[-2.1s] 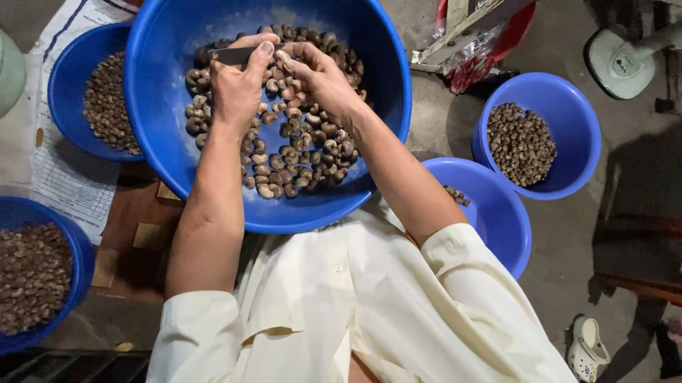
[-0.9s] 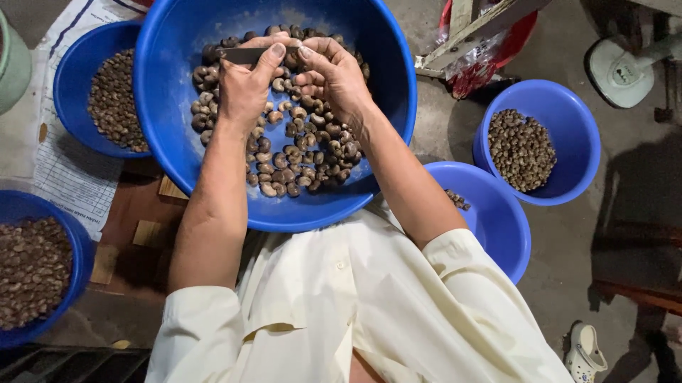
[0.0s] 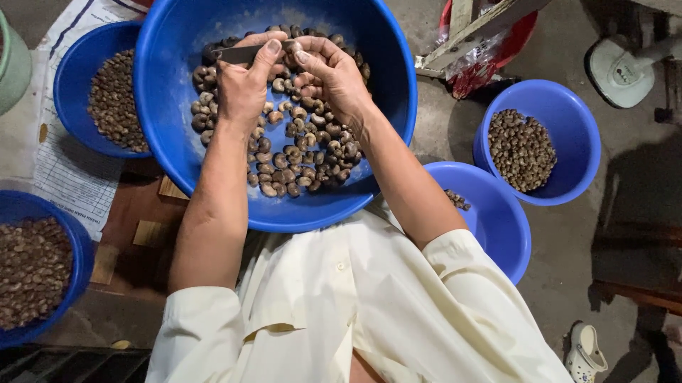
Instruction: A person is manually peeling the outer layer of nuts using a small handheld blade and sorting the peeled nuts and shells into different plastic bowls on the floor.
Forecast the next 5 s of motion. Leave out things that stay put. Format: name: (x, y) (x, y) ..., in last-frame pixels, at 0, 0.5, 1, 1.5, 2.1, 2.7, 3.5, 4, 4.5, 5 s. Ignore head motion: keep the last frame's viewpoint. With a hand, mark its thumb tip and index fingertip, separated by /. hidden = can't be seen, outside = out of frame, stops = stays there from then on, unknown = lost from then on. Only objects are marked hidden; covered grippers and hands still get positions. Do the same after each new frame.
small dark peeling blade: (242, 54) (245, 56) (240, 54) (242, 56) (245, 58) (254, 64) (256, 64) (241, 59) (220, 123) (197, 151)
brown cashew nut: (293, 48) (295, 47) (292, 43) (293, 46) (297, 55) (300, 62) (299, 64) (456, 111) hidden hidden
left hand: (276, 45)/(281, 36) (279, 49)/(287, 39) (278, 47)/(285, 38) (279, 49)/(285, 40) (279, 51)/(288, 44) (287, 60)/(293, 52) (290, 62)/(294, 52) (270, 53)/(271, 44) (256, 113)/(257, 99) (226, 135)/(222, 120)
right hand: (301, 57)/(297, 46) (306, 53)/(303, 40) (305, 53)/(302, 40) (301, 57)/(303, 42) (293, 66)/(301, 45) (292, 74)/(299, 43) (293, 77)/(299, 50) (434, 116)/(461, 98) (441, 220)/(450, 217) (423, 106)/(429, 91)

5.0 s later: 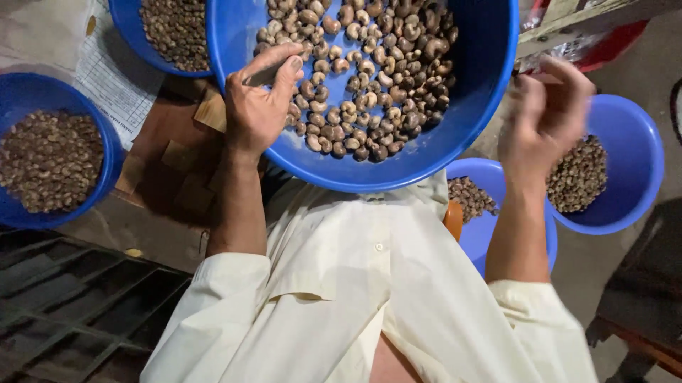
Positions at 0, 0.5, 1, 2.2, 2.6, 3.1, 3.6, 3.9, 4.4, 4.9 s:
small dark peeling blade: (263, 76) (254, 68) (268, 35) outside outside outside outside outside outside outside
brown cashew nut: hidden hidden (345, 12) (384, 4) (379, 1) outside outside outside outside (384, 7)
left hand: (297, 65)/(297, 46) (291, 49)/(300, 39) (311, 15)/(316, 5) (379, 0)/outside outside outside outside outside outside (367, 2)/outside
right hand: (520, 83)/(538, 66) (338, 59)/(332, 50) (337, 26)/(343, 6) (380, 12)/outside (374, 14)/outside (369, 16)/outside (377, 9)/outside (377, 11)/outside (372, 16)/outside (371, 20)/outside

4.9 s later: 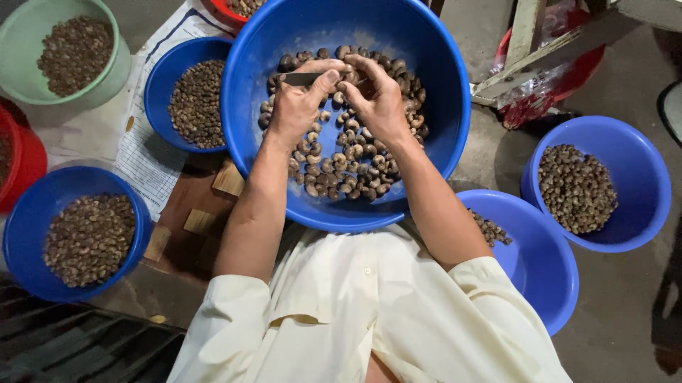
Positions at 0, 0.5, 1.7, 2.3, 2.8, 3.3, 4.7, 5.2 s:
small dark peeling blade: (303, 79) (302, 79) (300, 76) (301, 80) (275, 93) (275, 133) (254, 122) (304, 62)
left hand: (333, 75)/(339, 65) (342, 74)/(347, 70) (334, 68)/(342, 62) (336, 69)/(343, 61) (307, 85)/(311, 74) (304, 128)/(307, 114) (280, 102)/(285, 92) (337, 66)/(341, 58)
right hand: (342, 88)/(349, 57) (344, 85)/(349, 57) (359, 68)/(343, 61) (356, 66)/(341, 65) (442, 98)/(440, 85) (482, 224)/(482, 225) (306, 127)/(308, 102) (343, 81)/(346, 66)

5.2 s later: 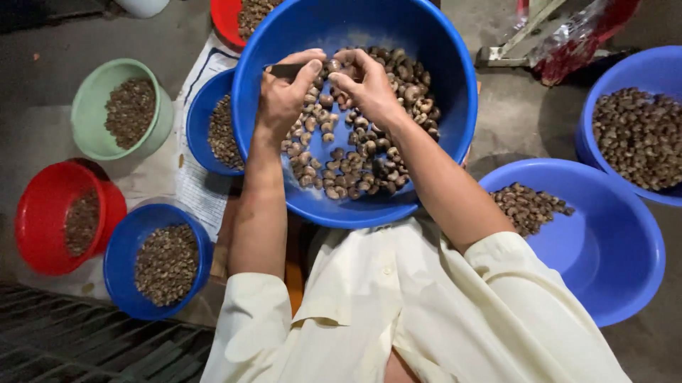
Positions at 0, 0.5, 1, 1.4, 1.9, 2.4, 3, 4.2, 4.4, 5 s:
small dark peeling blade: (286, 70) (289, 80) (281, 79) (284, 79) (281, 80) (280, 79) (277, 80) (281, 83) (284, 84) hidden
left hand: (316, 65)/(321, 56) (318, 73)/(325, 65) (312, 70)/(318, 62) (311, 72)/(319, 66) (313, 69)/(319, 65) (313, 69)/(319, 63) (305, 62)/(313, 56) (307, 71)/(313, 60) (310, 72)/(315, 63) (313, 86)/(325, 90)
right hand: (333, 77)/(335, 61) (334, 82)/(335, 61) (332, 85)/(333, 59) (333, 90)/(330, 63) (329, 82)/(327, 65) (330, 77)/(326, 63) (331, 69)/(326, 57) (334, 71)/(323, 65) (345, 73)/(341, 56) (535, 178)/(545, 177)

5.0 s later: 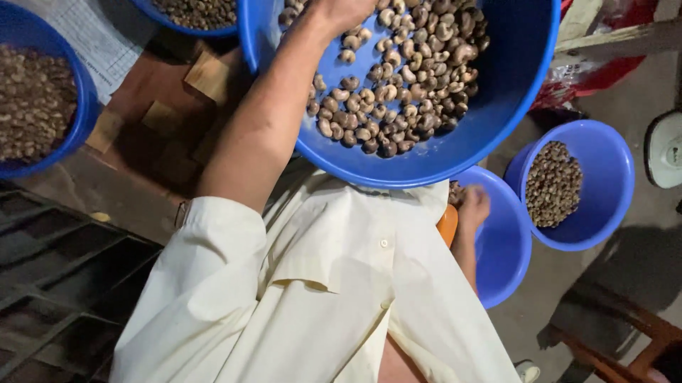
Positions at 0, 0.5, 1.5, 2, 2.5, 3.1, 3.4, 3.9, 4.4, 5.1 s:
brown cashew nut: hidden hidden (379, 1) outside outside outside outside outside outside outside
left hand: outside/(356, 4) outside outside outside outside outside outside outside outside outside
right hand: (470, 185)/(475, 187) (542, 116)/(552, 103) (392, 5)/outside (387, 7)/outside (384, 10)/outside (388, 11)/outside (388, 9)/outside (385, 9)/outside (392, 6)/outside (381, 5)/outside

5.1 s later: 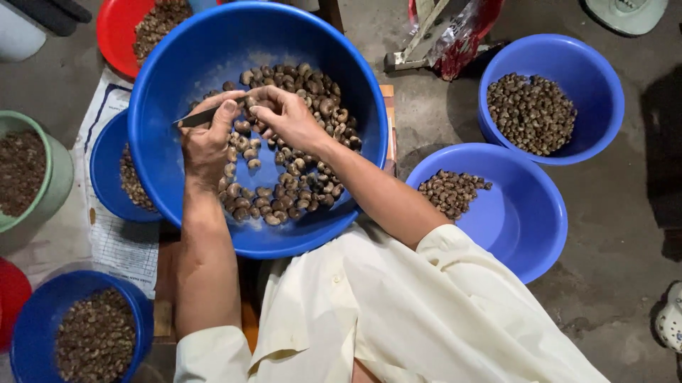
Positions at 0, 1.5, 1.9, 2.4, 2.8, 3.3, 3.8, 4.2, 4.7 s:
small dark peeling blade: (198, 118) (178, 174) (167, 189) (164, 194) (159, 191) (161, 174) (188, 177) (193, 181) (199, 180)
brown cashew nut: hidden hidden hidden hidden hidden (245, 135) (230, 133) (229, 139) (233, 144)
left hand: (227, 100)/(233, 94) (209, 150)/(210, 145) (184, 159)/(185, 152) (177, 164)/(179, 154) (176, 160)/(181, 151) (180, 148)/(186, 138) (209, 151)/(212, 141) (219, 161)/(219, 148) (226, 160)/(224, 147)
right hand: (255, 109)/(250, 95) (440, 135)/(441, 135) (476, 137)/(480, 135) (251, 177)/(232, 168) (271, 191)/(267, 183) (255, 147)/(244, 128) (238, 133)/(224, 121) (234, 153)/(221, 130) (242, 153)/(223, 132)

